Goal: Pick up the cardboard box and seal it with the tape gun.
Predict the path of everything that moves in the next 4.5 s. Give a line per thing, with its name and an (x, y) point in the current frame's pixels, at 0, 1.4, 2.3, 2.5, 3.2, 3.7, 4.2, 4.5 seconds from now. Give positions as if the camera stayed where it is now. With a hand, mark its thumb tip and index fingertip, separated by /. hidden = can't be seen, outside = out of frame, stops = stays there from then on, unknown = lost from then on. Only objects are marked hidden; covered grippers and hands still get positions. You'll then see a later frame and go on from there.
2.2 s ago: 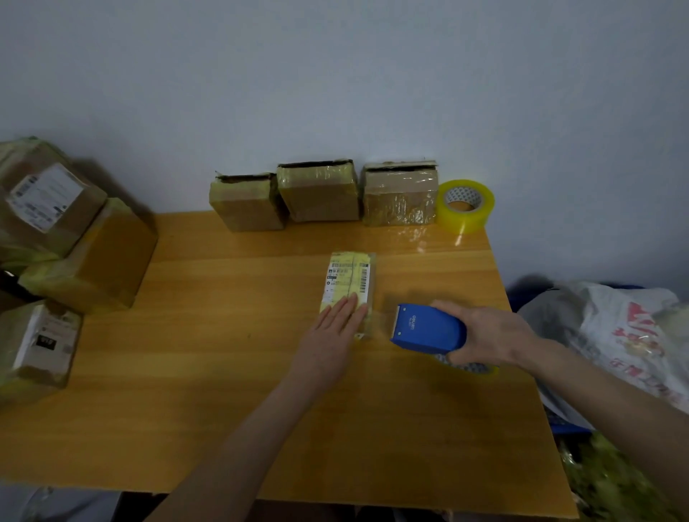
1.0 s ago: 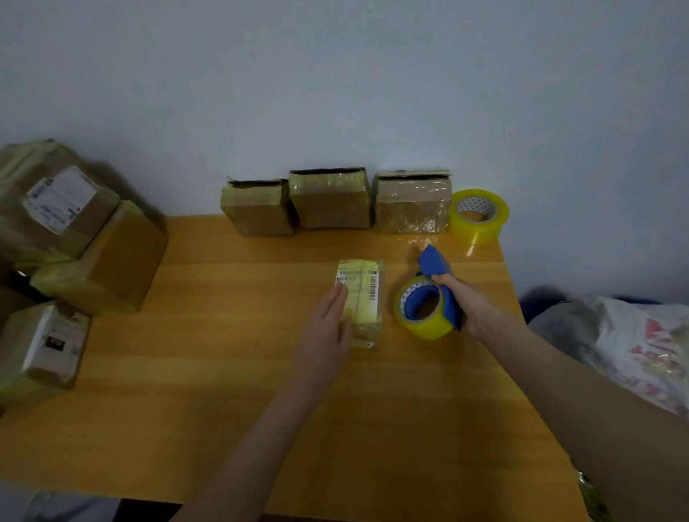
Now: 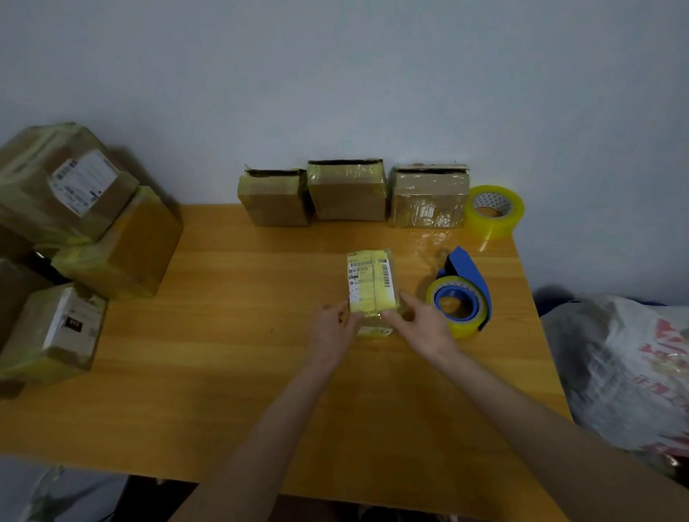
small cardboard box with yellow-taped label: (371, 291) (370, 285) (384, 293) (375, 287) (380, 281) (384, 278) (382, 286) (382, 286)
blue tape gun with yellow tape: (460, 297) (460, 297) (456, 295) (461, 292) (460, 295) (486, 278) (466, 288) (450, 303)
left hand: (358, 310)/(354, 300) (365, 312)/(348, 285) (372, 313)/(384, 261) (354, 292)/(375, 253) (391, 307)/(397, 274) (394, 280)/(377, 260) (394, 266)/(396, 283) (378, 282)/(375, 287)
right hand: (382, 307)/(393, 286) (377, 318)/(377, 270) (452, 280)/(456, 274) (414, 289)/(433, 258) (465, 298)/(480, 300) (473, 281)/(482, 259) (468, 307)/(456, 261) (453, 328)/(437, 274)

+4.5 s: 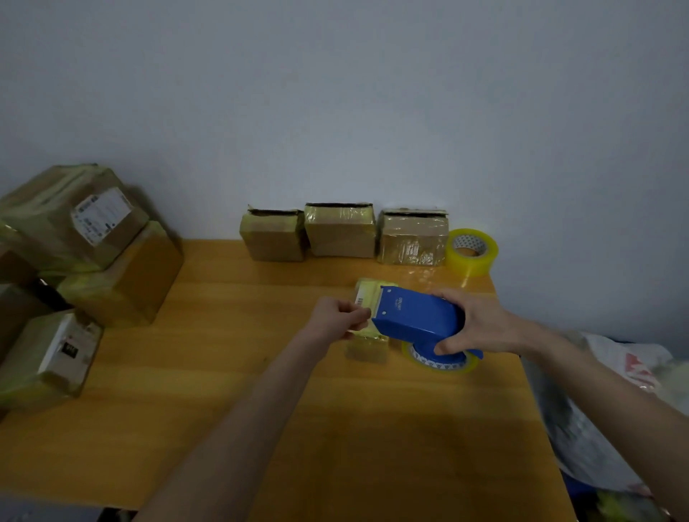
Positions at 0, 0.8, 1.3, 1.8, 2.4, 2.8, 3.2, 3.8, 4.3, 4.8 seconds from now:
blue tape gun with yellow tape: (431, 326) (456, 352) (445, 355) (436, 358) (452, 362) (438, 361) (456, 332) (432, 334) (443, 332) (443, 332)
left hand: (367, 310)/(364, 314) (317, 317)/(314, 327) (322, 322)/(317, 331) (339, 321)/(345, 295) (363, 354)/(387, 316) (364, 356)/(387, 315) (372, 358)/(385, 313) (322, 333)/(322, 315) (351, 332)/(351, 320) (357, 344)/(348, 330)
right hand: (435, 351)/(419, 302) (463, 372)/(448, 324) (449, 370)/(438, 326) (441, 373)/(431, 329) (453, 373)/(443, 332) (424, 361)/(426, 338) (434, 313)/(446, 307) (425, 303)/(434, 299) (379, 329)/(383, 313) (379, 341)/(388, 325)

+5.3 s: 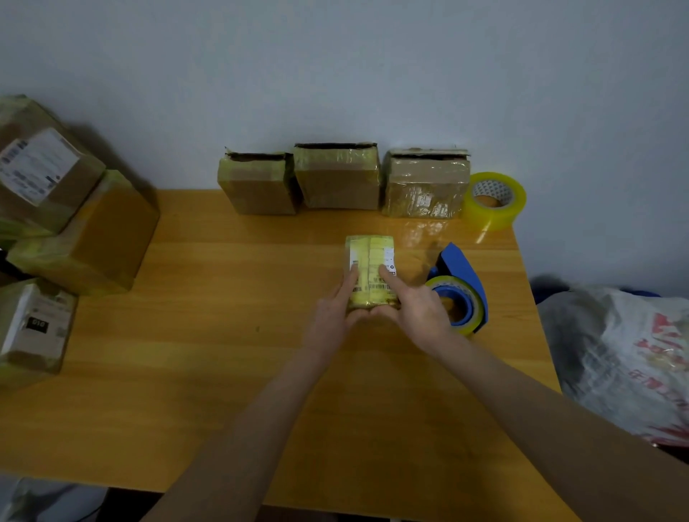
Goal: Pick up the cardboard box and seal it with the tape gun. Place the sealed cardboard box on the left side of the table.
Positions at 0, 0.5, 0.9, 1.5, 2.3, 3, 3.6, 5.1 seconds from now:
small cardboard box with yellow-taped label: (370, 276) (372, 277) (369, 275) (370, 270) (369, 269) (189, 245) (131, 234) (136, 250)
small plain cardboard box: (257, 184) (257, 184) (257, 184) (257, 184) (257, 184) (257, 184) (257, 184) (262, 220)
left hand: (366, 312)/(354, 264) (340, 306)/(341, 289) (345, 309)/(340, 289) (359, 301)/(345, 263) (352, 276)/(350, 273) (163, 267)/(158, 255) (91, 230)/(101, 205) (229, 217)/(218, 223)
right hand: (369, 308)/(384, 260) (393, 307)/(388, 266) (392, 306)/(381, 275) (374, 297)/(384, 274) (371, 277)/(385, 280) (173, 275)/(190, 254) (135, 251)/(146, 245) (285, 212)/(303, 205)

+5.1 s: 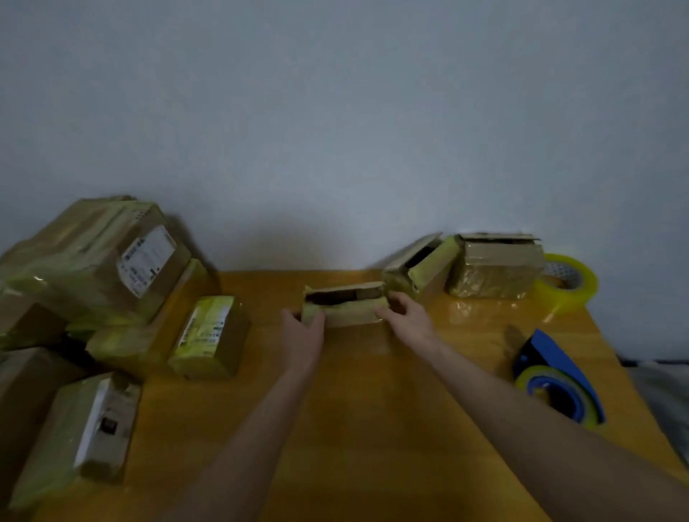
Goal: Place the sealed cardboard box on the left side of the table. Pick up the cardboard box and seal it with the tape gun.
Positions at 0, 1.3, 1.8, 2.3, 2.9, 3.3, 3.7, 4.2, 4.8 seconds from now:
blue tape gun with yellow tape: (558, 383) (558, 383) (558, 383) (558, 383) (558, 383) (558, 383) (558, 383) (545, 390) (508, 362)
small plain cardboard box: (346, 309) (402, 405) (438, 388) (443, 393) (463, 407) (460, 412) (461, 415) (463, 417) (459, 428)
open cardboard box with white side label: (421, 269) (421, 310) (420, 280) stops
left hand: (319, 308)/(305, 313) (404, 437)/(395, 366) (433, 420)/(434, 351) (442, 422)/(437, 357) (459, 437)/(416, 361) (456, 441)/(413, 365) (448, 433)/(426, 372) (441, 433)/(429, 376) (440, 435)/(425, 379)
right hand: (376, 303)/(386, 293) (426, 322)/(449, 309) (453, 271)/(460, 275) (462, 380)/(468, 358) (472, 395)/(479, 383) (474, 397)/(474, 382) (489, 390)/(491, 403) (556, 399)/(579, 411) (511, 374)/(502, 334)

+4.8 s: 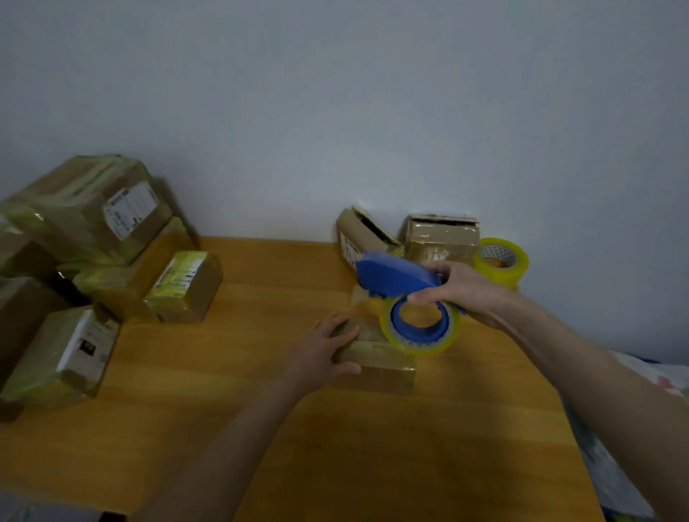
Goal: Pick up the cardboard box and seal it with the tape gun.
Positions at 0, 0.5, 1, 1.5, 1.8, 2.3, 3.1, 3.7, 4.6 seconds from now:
blue tape gun with yellow tape: (411, 301) (397, 322) (401, 326) (395, 328) (402, 330) (397, 329) (460, 348) (459, 352) (480, 362)
left hand: (360, 365)/(357, 323) (327, 303)/(332, 325) (343, 319)/(342, 327) (317, 321)/(317, 332) (314, 328)/(314, 340) (323, 350)/(320, 327) (354, 361)/(350, 321) (387, 370)/(389, 329) (383, 369)/(402, 337)
right hand: (404, 304)/(411, 281) (401, 334)/(400, 303) (403, 336)/(403, 306) (394, 333)/(387, 299) (402, 337)/(393, 304) (392, 335)/(387, 300) (458, 361)/(448, 323) (454, 366)/(439, 319) (469, 374)/(448, 340)

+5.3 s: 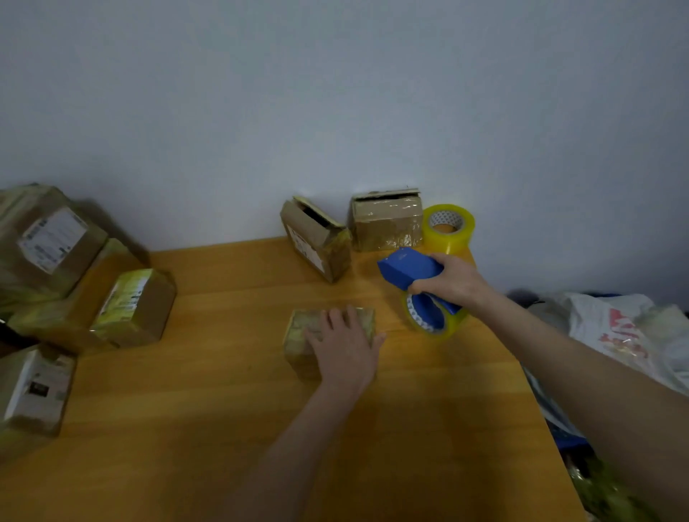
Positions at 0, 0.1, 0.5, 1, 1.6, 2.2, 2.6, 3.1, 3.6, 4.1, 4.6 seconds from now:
blue tape gun with yellow tape: (424, 288) (417, 294) (402, 304) (399, 303) (382, 308) (367, 311) (369, 296) (400, 352) (403, 349) (395, 350) (397, 348)
small plain cardboard box: (328, 342) (327, 341) (327, 324) (335, 324) (324, 326) (324, 326) (324, 326) (324, 326) (324, 326) (324, 326) (327, 319)
left hand: (382, 328)/(348, 309) (374, 326)/(348, 308) (338, 356)/(351, 313) (338, 361)/(350, 310) (323, 289)/(334, 299) (316, 309)/(321, 317) (310, 284)/(314, 292) (290, 334)/(291, 343) (292, 332)/(291, 342) (299, 337)/(302, 343) (318, 359)/(339, 321)
right hand: (407, 289)/(416, 267) (399, 292)/(410, 269) (388, 308)/(402, 285) (401, 319)/(397, 287) (389, 331)/(377, 296) (372, 336)/(362, 300) (372, 318)/(361, 267) (401, 367)/(382, 328) (404, 364)/(387, 320) (396, 364)/(382, 318) (389, 368)/(386, 316)

